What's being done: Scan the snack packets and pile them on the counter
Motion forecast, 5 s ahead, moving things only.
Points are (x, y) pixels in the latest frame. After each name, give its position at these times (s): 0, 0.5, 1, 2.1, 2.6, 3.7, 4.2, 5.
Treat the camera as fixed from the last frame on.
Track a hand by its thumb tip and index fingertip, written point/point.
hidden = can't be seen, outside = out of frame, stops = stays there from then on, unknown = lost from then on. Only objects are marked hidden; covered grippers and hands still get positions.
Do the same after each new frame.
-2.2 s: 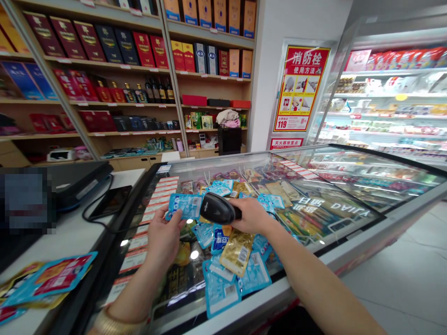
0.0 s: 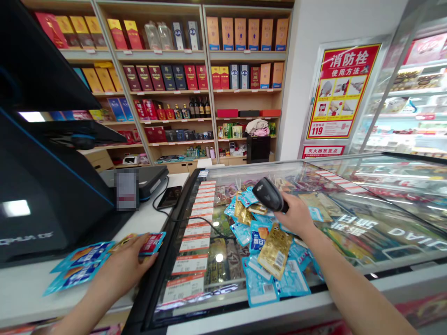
black handheld barcode scanner: (270, 195) (260, 203) (253, 209) (241, 223) (254, 206) (318, 176) (304, 179) (290, 184)
blue and red snack packet: (148, 244) (154, 238) hidden (210, 209) (209, 210) (256, 194) stops
gold snack packet: (126, 242) (126, 242) (126, 242) (126, 242) (126, 242) (126, 242) (147, 245) (136, 225)
left hand: (155, 252)/(153, 239) (155, 243)/(152, 240) unknown
right hand: (275, 209)/(272, 198) (267, 215)/(262, 204) (261, 222)/(255, 209) (253, 235)/(246, 222) (265, 219)/(259, 207) (313, 186)/(318, 183) (301, 191)/(306, 188) (291, 197)/(293, 186)

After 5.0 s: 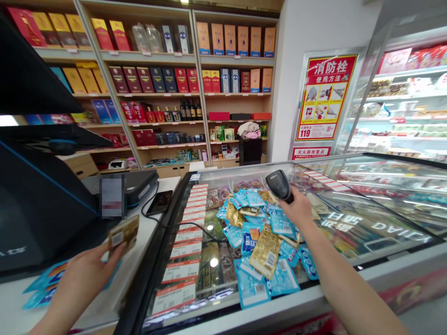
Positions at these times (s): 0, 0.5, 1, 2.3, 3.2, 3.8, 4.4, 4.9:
black handheld barcode scanner: (279, 185) (272, 188) (251, 211) (290, 179) (310, 176) (300, 179) (281, 186) (278, 187)
gold snack packet: (123, 234) (204, 202) (223, 205) (229, 200) (254, 198) stops
blue snack packet with navy front: (42, 297) (42, 297) (42, 297) (42, 297) (42, 297) (42, 297) (116, 257) (127, 240)
left hand: (126, 246)/(123, 250) (207, 210)/(201, 204) (221, 215)/(216, 213) (226, 212)/(220, 208) (239, 212)/(236, 199) (121, 257)/(118, 245) (124, 263)/(119, 253) (117, 252)/(119, 252)
right hand: (281, 198)/(283, 187) (275, 201)/(274, 194) (259, 222)/(252, 211) (288, 193)/(289, 189) (305, 187)/(309, 185) (295, 191)/(300, 188) (281, 199)/(284, 190) (279, 199)/(281, 191)

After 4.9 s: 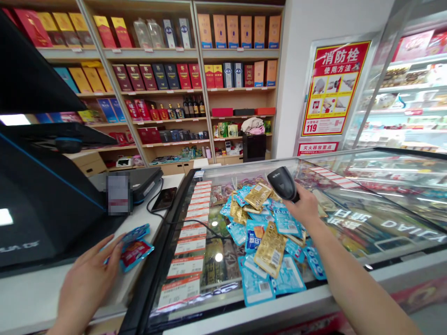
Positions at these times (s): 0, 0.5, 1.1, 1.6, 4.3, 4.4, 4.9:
black handheld barcode scanner: (283, 183) (272, 193) (251, 210) (249, 212) (277, 186) (276, 187) (258, 205)
blue snack packet with navy front: (131, 236) (178, 208) (221, 203) (221, 204) (257, 191) stops
blue and red snack packet: (135, 254) (135, 254) (135, 254) (135, 254) (144, 228) (166, 216) (222, 200)
left hand: (123, 247)/(125, 247) (171, 214)/(172, 212) (222, 205)/(215, 204) (223, 207)/(216, 205) (133, 233)/(136, 234) (155, 222)/(158, 223) (216, 204)/(216, 205)
right hand: (283, 196)/(286, 188) (275, 205)/(272, 195) (262, 222)/(253, 212) (260, 223)/(255, 216) (280, 199)/(280, 194) (278, 201)/(277, 194) (266, 217)/(261, 208)

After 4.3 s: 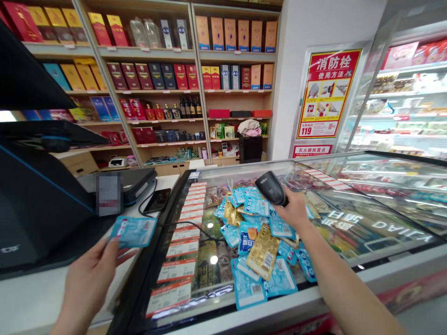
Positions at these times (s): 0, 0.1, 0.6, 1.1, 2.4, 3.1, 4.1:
black handheld barcode scanner: (271, 188) (270, 189) (252, 206) (247, 212) (286, 179) (283, 182) (271, 189)
blue and red snack packet: (134, 231) (158, 219) (214, 202) (216, 205) (253, 202) (258, 206) (258, 206)
blue snack packet with navy front: (125, 236) (125, 236) (125, 236) (125, 236) (125, 236) (125, 236) (137, 232)
left hand: (122, 236)/(125, 237) (146, 224)/(149, 225) (210, 206)/(210, 207) (213, 208)/(213, 208) (254, 196)/(249, 201) (181, 230)/(175, 220) (131, 242)/(133, 236)
right hand: (274, 201)/(274, 196) (273, 202)/(271, 196) (260, 218)/(255, 210) (255, 224)/(253, 217) (289, 193)/(288, 186) (286, 196)/(284, 186) (275, 203)/(273, 196)

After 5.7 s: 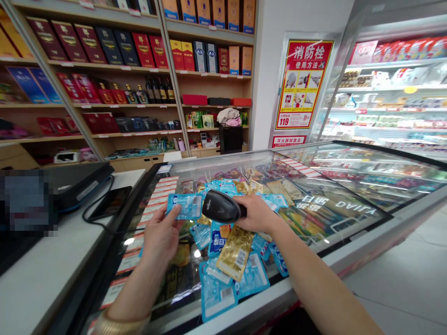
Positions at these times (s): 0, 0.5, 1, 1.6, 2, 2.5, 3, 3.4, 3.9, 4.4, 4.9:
black handheld barcode scanner: (222, 207) (222, 208) (252, 175) (271, 166) (265, 167) (258, 173) (257, 173) (250, 176) (228, 201) (223, 207) (226, 202)
blue snack packet with navy front: (184, 206) (184, 207) (190, 202) (232, 200) (233, 202) (233, 202) (233, 202) (233, 202) hidden hidden hidden
blue snack packet with navy front: (4, 298) (4, 298) (4, 298) (4, 298) (4, 298) (159, 235) (154, 221) (176, 207) (181, 201) stops
left hand: (182, 206)/(176, 202) (180, 206)/(174, 203) (186, 202)/(182, 199) (233, 189)/(224, 177) (165, 226)/(154, 209) (168, 241)/(157, 223) (162, 228)/(158, 210) (178, 203)/(178, 197) stops
right hand: (233, 219)/(231, 215) (233, 220)/(230, 216) (255, 190)/(254, 182) (268, 179)/(272, 175) (265, 181)/(268, 176) (260, 187)/(262, 177) (260, 187)/(261, 178) (254, 190)/(253, 183) (239, 215)/(234, 209) (235, 219)/(230, 213) (237, 215)/(231, 208)

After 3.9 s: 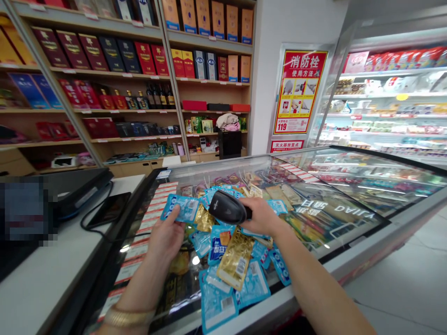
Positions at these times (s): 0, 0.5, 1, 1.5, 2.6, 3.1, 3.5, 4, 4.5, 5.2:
black handheld barcode scanner: (228, 207) (223, 213) (226, 208) (270, 174) (264, 179) (231, 208) (224, 213) (219, 217) (204, 202) (184, 226)
blue snack packet with navy front: (181, 208) (180, 210) (180, 210) (228, 195) (232, 204) hidden hidden hidden hidden hidden
light blue snack packet: (218, 303) (218, 303) (218, 303) (218, 303) (218, 303) (218, 303) (218, 303) (217, 298) (164, 275) (129, 228)
left hand: (181, 208)/(178, 204) (180, 209)/(178, 206) (180, 210)/(177, 204) (228, 189)/(221, 184) (142, 293)/(153, 277) (130, 322)/(142, 302) (134, 322)/(146, 304) (219, 306)/(210, 262) (166, 268)/(166, 253) (138, 229)/(133, 227)
right hand: (239, 221)/(234, 216) (235, 225)/(230, 219) (237, 222)/(231, 215) (269, 187)/(273, 182) (262, 190)/(267, 186) (230, 217)/(232, 210) (226, 222)/(228, 214) (221, 225)/(223, 214) (212, 216)/(208, 205) (195, 239)/(190, 231)

